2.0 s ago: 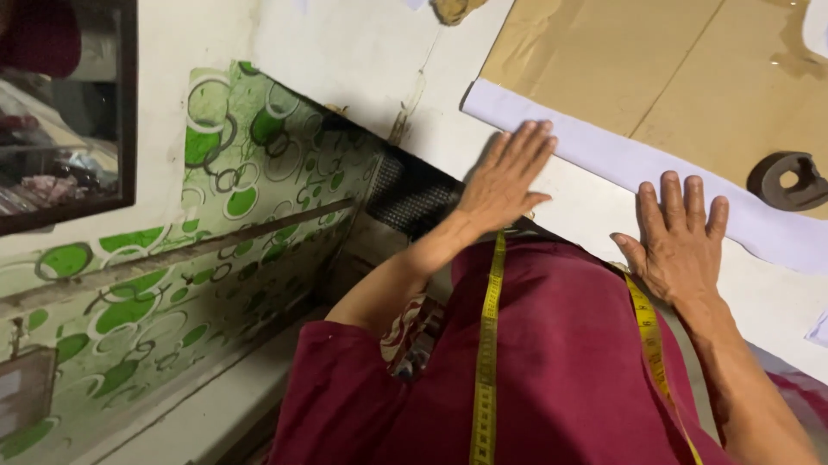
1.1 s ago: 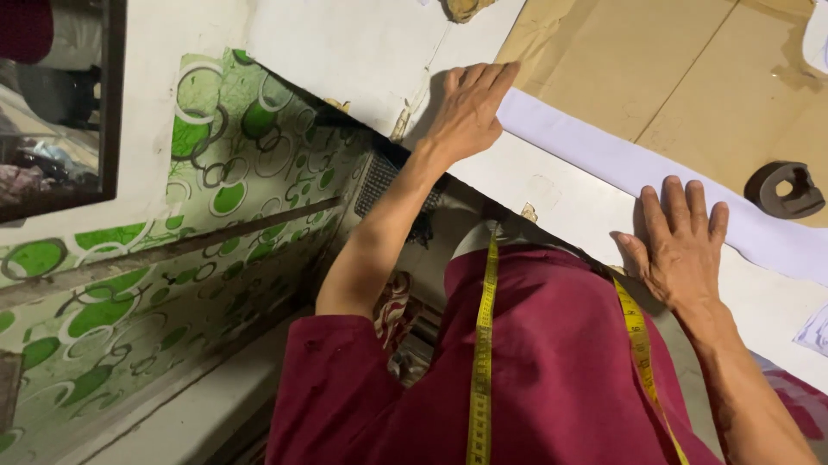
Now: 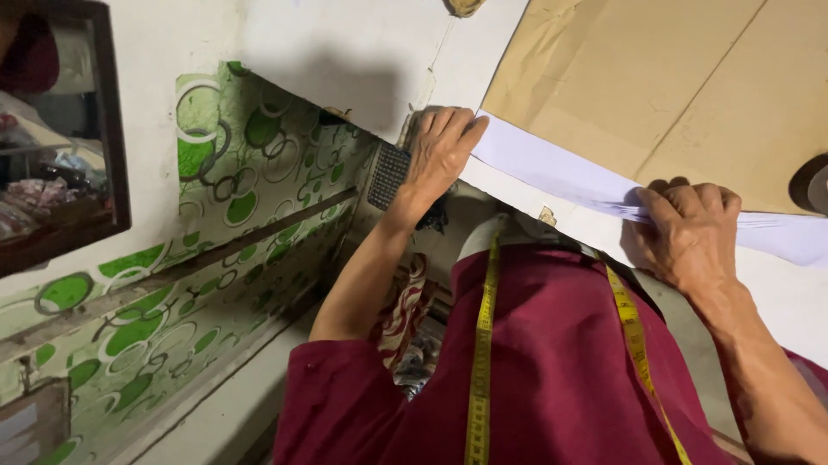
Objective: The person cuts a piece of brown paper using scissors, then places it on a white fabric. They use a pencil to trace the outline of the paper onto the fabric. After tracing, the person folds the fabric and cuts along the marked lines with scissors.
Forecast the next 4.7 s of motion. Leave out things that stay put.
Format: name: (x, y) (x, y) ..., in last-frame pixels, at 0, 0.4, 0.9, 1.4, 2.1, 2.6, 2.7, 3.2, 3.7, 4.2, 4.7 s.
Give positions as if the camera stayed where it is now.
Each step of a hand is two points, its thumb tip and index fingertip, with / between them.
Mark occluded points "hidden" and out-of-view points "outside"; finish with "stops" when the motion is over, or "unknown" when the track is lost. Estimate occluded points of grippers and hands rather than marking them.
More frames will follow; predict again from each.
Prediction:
white fabric piece: (576, 177) (614, 193) (649, 202) (646, 201) (649, 202) (662, 181) (670, 173) (669, 159) (637, 158) (638, 156) (701, 191)
dark metal ring weight: (814, 185) (814, 185) (814, 185) (814, 185) (814, 185) (814, 185) (814, 185) (814, 185) outside outside (782, 79)
left hand: (466, 125)/(483, 119) (472, 127)/(486, 120) (486, 131)/(499, 106) (456, 134)/(514, 100) (464, 126)/(507, 105) (507, 104)/(502, 100) (501, 100)/(487, 101) (489, 97)/(472, 103) (491, 98)/(471, 106) (492, 101)/(471, 106) (485, 96)/(464, 103)
right hand: (640, 226)/(643, 193) (730, 262)/(730, 237) (792, 292)/(807, 263) (764, 287)/(798, 234) (770, 287)/(800, 236) (791, 249)/(791, 240) (793, 246)/(795, 239) (792, 234)/(820, 238) outside (817, 137)/outside (661, 183)/(696, 127)

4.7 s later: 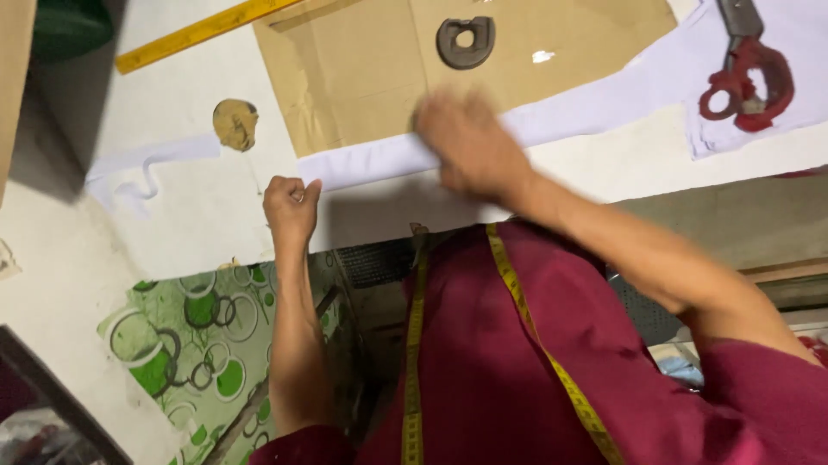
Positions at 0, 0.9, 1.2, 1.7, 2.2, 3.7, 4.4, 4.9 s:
white fabric piece: (517, 129) (470, 138) (444, 145) (421, 157) (421, 154) (424, 142) (399, 27) outside
brown paper pattern: (440, 62) (440, 62) (440, 62) (440, 62) (440, 62) (440, 62) outside hidden
left hand: (316, 183)/(304, 200) (311, 184)/(301, 194) (315, 184)/(309, 196) (315, 176)/(294, 198) (315, 172)/(295, 201) (295, 167)/(304, 169) (205, 48)/(205, 49) outside
right hand: (445, 165)/(424, 119) (509, 188)/(507, 125) (510, 188)/(508, 123) (498, 198)/(510, 129) (504, 195)/(505, 126) (509, 152)/(508, 119) outside outside

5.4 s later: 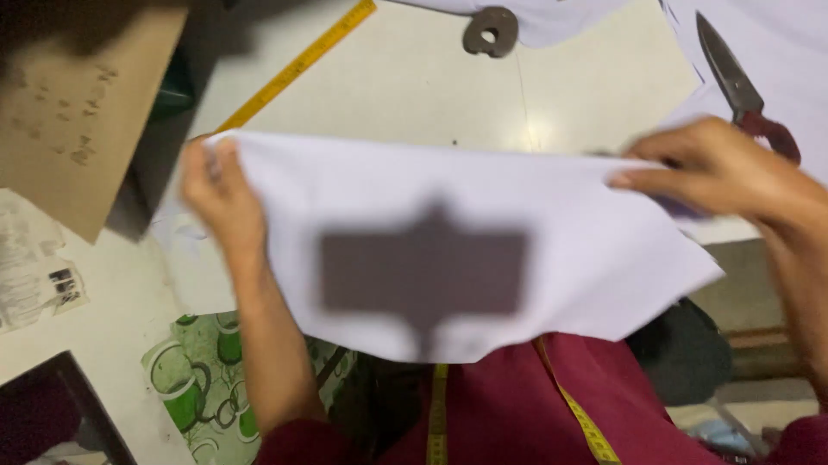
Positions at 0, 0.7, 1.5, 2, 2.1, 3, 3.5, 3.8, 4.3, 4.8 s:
white fabric piece: (446, 239) (486, 189) (467, 179) (458, 171) (456, 170) (480, 170) (483, 178) (449, 184) (411, 215) (405, 200)
left hand: (219, 142)/(227, 149) (375, 98)/(364, 75) (573, 133)/(572, 125) (571, 118)/(567, 126) (567, 119)/(563, 127) (572, 148)/(584, 121) (564, 155)/(597, 124) (550, 156)/(564, 126) (334, 171)/(312, 159) (340, 156)/(321, 155)
right hand: (621, 186)/(636, 185) (571, 146)/(605, 147) (541, 217)/(563, 169) (533, 216)/(558, 166) (534, 214)/(560, 165) (594, 161)/(601, 136) (637, 158)/(676, 98) (576, 172)/(572, 114) (366, 127)/(358, 114) (328, 94)/(329, 86)

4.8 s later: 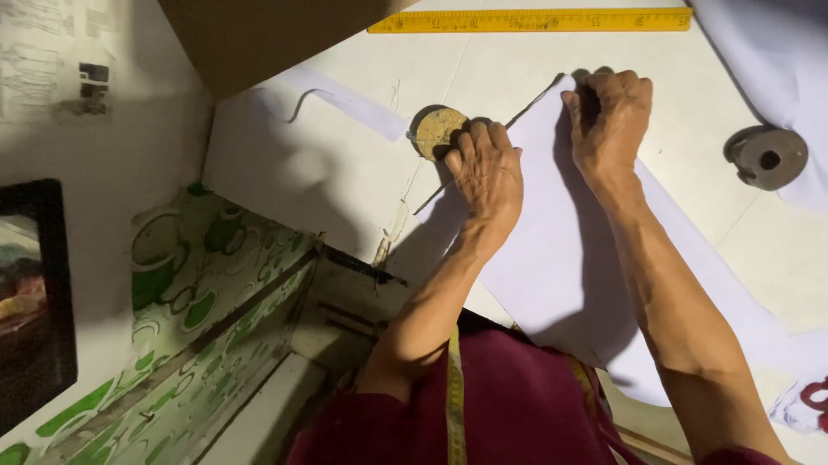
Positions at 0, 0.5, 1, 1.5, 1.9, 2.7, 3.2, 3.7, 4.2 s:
white fabric piece: (563, 252) (561, 253) (569, 243) (564, 241) (569, 236) (572, 233) (577, 231) (582, 229) (576, 231)
left hand: (517, 152)/(502, 138) (520, 149)/(523, 135) (520, 147)/(523, 133) (546, 105)/(546, 78) (572, 99)/(574, 87) (573, 98)/(570, 91) (554, 131)/(541, 122) (562, 126)/(544, 111) (571, 125)/(553, 131)
right hand: (573, 86)/(580, 79) (565, 92)/(583, 92) (565, 90)/(583, 89) (569, 87)/(582, 92) (578, 91)/(587, 94) (582, 88)/(588, 89) (599, 80)/(594, 90) (608, 89)/(606, 95) (604, 94)/(603, 98)

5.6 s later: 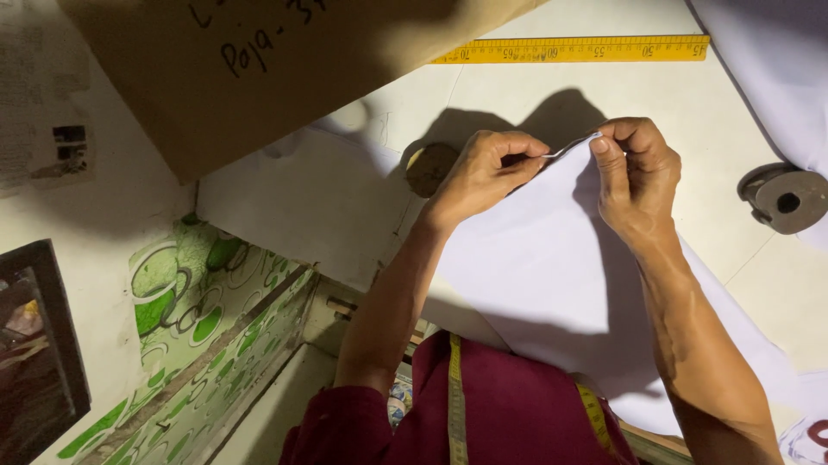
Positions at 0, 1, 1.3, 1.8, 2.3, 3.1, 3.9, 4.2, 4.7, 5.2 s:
white fabric piece: (569, 284) (562, 284) (560, 278) (554, 264) (631, 297) (614, 302) (626, 310) stops
red-handled scissors: (819, 435) (819, 435) (819, 435) (819, 435) (819, 435) (819, 435) (819, 435) outside (822, 373) (807, 385)
left hand: (543, 161)/(551, 168) (554, 164)/(554, 150) (550, 146)/(549, 141) (545, 121)/(528, 136) (539, 122)/(529, 121) (637, 192)/(607, 139) (713, 347)/(760, 334) (729, 359)/(765, 342) (736, 361)/(781, 351) (737, 366)/(776, 346)
right hand: (600, 137)/(600, 142) (595, 128)/(588, 135) (589, 114)/(582, 125) (574, 96)/(587, 104) (542, 221)/(572, 168) (641, 317)/(712, 286) (758, 376)/(782, 356) outside outside outside

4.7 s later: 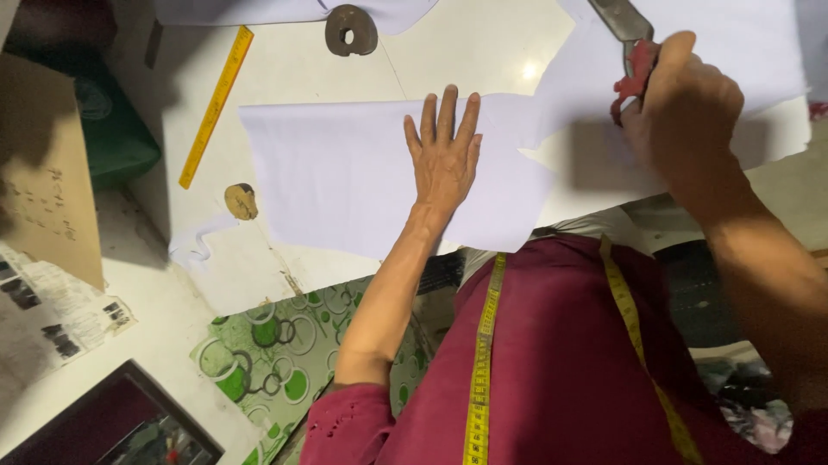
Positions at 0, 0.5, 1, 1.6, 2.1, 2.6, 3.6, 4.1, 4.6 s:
white fabric piece: (388, 172) (388, 172) (388, 172) (388, 172) (382, 180) (379, 181) (370, 187) stops
red-handled scissors: (639, 54) (571, 90) (608, 172) (603, 222) (589, 221) (581, 212) (623, 226) (591, 209) (603, 217)
left hand: (476, 135)/(474, 99) (476, 137)/(473, 99) (479, 138)/(475, 99) (473, 144)/(476, 110) (471, 142)/(472, 112) (469, 141)/(468, 113) (467, 143)/(468, 114) (465, 142)/(468, 114) (460, 142)/(468, 114)
right hand: (636, 87)/(669, 73) (584, 131)/(580, 77) (600, 236)/(616, 193) (605, 275)/(611, 262) (578, 268)/(581, 243) (565, 258)/(576, 240) (612, 277)/(611, 251) (578, 259)/(581, 236) (581, 264)/(590, 236)

